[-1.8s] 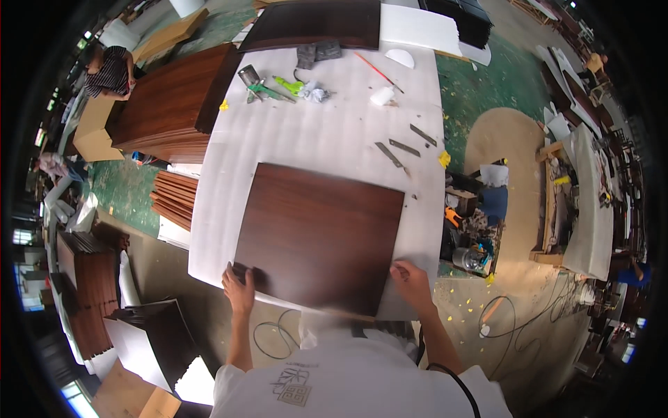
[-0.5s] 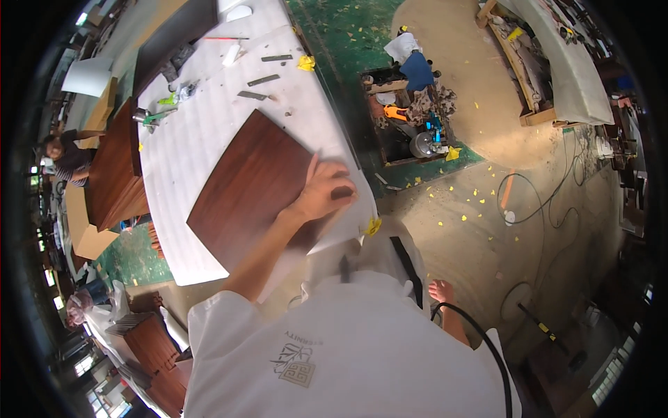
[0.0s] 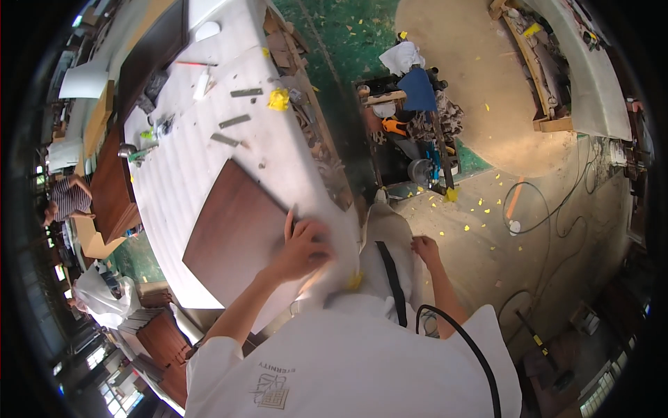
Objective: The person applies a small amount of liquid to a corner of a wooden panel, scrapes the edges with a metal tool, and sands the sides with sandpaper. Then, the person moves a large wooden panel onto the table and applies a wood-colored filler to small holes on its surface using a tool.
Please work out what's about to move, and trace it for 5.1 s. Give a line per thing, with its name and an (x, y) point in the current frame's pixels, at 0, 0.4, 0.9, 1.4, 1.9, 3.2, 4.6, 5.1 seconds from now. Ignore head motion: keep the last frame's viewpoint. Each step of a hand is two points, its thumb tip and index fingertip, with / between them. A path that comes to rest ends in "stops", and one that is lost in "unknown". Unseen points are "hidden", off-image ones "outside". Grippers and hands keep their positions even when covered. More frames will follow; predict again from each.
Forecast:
small dark brown wooden panel: (248, 240) (237, 257) (235, 262) (243, 242) (256, 237) (256, 237) (256, 237) (262, 239)
piece of sandpaper: hidden hidden hidden (380, 161) (333, 302) (333, 342) (337, 317) (386, 293)
left hand: (326, 261)/(329, 259) (329, 277)/(329, 274) (331, 286)/(336, 280) (335, 257)/(334, 237) (318, 302)/(329, 301) (321, 341)/(323, 338) (324, 319)/(326, 317) (285, 306)/(293, 285)
right hand: (414, 238)/(412, 240) (378, 146)/(377, 148) (380, 130)/(382, 136) (397, 180)/(393, 176) (360, 319)/(345, 310) (339, 334)/(340, 332) (337, 323)/(335, 315) (378, 290)/(372, 291)

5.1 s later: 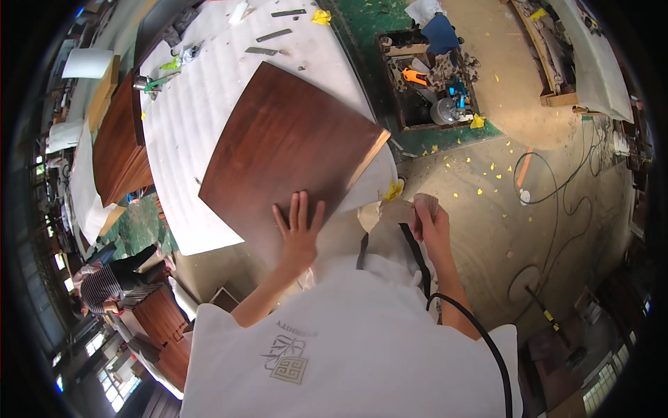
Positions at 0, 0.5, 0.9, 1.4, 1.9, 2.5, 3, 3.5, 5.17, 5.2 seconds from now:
small dark brown wooden panel: (286, 157) (307, 156) (312, 157) stops
piece of sandpaper: (425, 207) (414, 142) (410, 124) (417, 114) (397, 179) (406, 174) (400, 167) (402, 169) (417, 114) (425, 98)
left hand: (306, 235)/(320, 203) (331, 115)/(318, 88) (324, 98)/(313, 74) (324, 99)/(314, 74) (322, 98)/(310, 74) (322, 96)/(312, 72) (324, 96)/(314, 71) (323, 97)/(308, 73) (323, 99)/(312, 75) (323, 100)/(313, 75)
right hand: (418, 202)/(409, 207) (406, 129)/(404, 139) (398, 112)/(402, 131) (406, 99)/(409, 119) (385, 163)/(390, 177) (400, 165)/(401, 165) (384, 157)/(390, 163) (386, 168)/(394, 172) (409, 92)/(412, 99) (414, 85)/(417, 92)

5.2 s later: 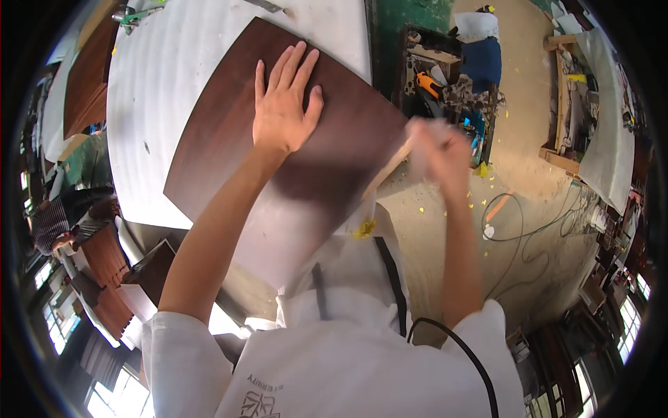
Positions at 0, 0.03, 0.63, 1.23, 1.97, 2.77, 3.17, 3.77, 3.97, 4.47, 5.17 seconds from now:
piece of sandpaper: (426, 146) (442, 131) (423, 175) (389, 177) (397, 159) (453, 167) (446, 188) (431, 163) (451, 173) (398, 179) (384, 189)
right hand: (428, 118)/(427, 126) (437, 112)/(436, 120) (411, 181)/(415, 167) (403, 185)/(387, 163) (394, 173)/(390, 168) (449, 175)/(448, 165) (436, 185)/(429, 165) (435, 162)/(429, 147) (451, 171)/(440, 165) (398, 158)/(396, 175) (384, 164)/(388, 175)

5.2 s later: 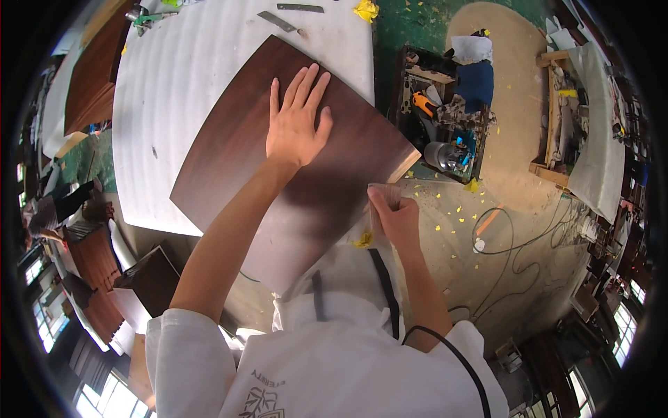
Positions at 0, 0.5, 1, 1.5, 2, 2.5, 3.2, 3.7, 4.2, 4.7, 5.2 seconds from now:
small dark brown wooden panel: (290, 161) (289, 161) (291, 163) (290, 167) (291, 168) (292, 168) (292, 170) (293, 165) (293, 164) (293, 161) (314, 145)
piece of sandpaper: (383, 203) (407, 179) (413, 177) (396, 196) (389, 214) (412, 199) (373, 233) (380, 209) (408, 181) (365, 228) (408, 154)
right hand: (384, 180)/(387, 190) (398, 164)/(397, 171) (393, 172)/(397, 195) (369, 200)/(373, 217) (374, 206)/(374, 216) (393, 189)/(394, 210) (364, 214)/(362, 223) (382, 181)/(386, 199) (405, 157)/(407, 172) (375, 193)/(381, 202) (414, 152)/(408, 158)

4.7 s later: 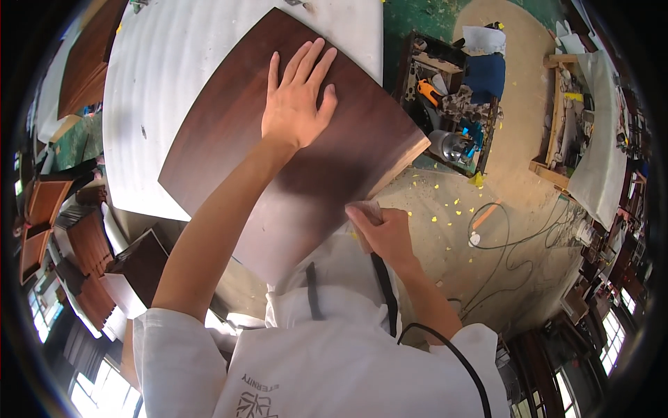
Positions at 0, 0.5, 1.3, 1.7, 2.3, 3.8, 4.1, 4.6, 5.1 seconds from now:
small dark brown wooden panel: (289, 143) (299, 136) (274, 81) (263, 154) (355, 55) outside hidden hidden hidden
piece of sandpaper: (364, 217) (409, 141) hidden hidden hidden hidden hidden hidden hidden
large reddish-brown wooden panel: (42, 225) (42, 225) (42, 225) (42, 225) (42, 225) (42, 225) (119, 192) (115, 327) (182, 294)
left hand: (328, 87)/(332, 50) (323, 91)/(329, 53) (332, 97)/(332, 53) (247, 212)/(229, 218) (189, 100)/(205, 98) (247, 331)/(256, 314) (221, 273)/(235, 246) (269, 295)/(288, 266) (288, 283)/(303, 265)
right hand: (377, 180)/(381, 190) (416, 139)/(410, 145) (398, 146)/(394, 143) (391, 84)/(386, 75) (545, 125)/(527, 100) outside outside/(253, 4) outside (454, 8)/(416, 19)

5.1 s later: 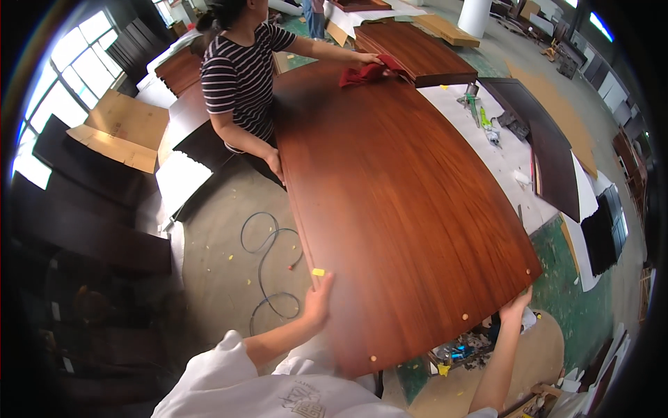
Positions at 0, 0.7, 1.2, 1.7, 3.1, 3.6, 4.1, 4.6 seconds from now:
large reddish-brown wooden panel: (395, 199) (357, 161) (383, 226) (369, 281) (380, 199) stops
small yellow tape piece: (318, 272) (318, 272) (318, 272) (331, 304) (365, 280) hidden hidden hidden
left hand: (330, 274)/(332, 284) (297, 176)/(309, 188) (312, 187)/(323, 197) (316, 292)/(332, 285) (334, 261)/(345, 253) (393, 84)/(394, 75) (391, 71)/(394, 66) (323, 171)/(341, 171)
right hand: (532, 280)/(513, 272) (447, 333)/(436, 331) (435, 383)/(433, 376) (381, 391)/(386, 387) (368, 294)/(371, 291) (454, 274)/(478, 269) (455, 270)/(476, 267) (418, 379)/(440, 395)

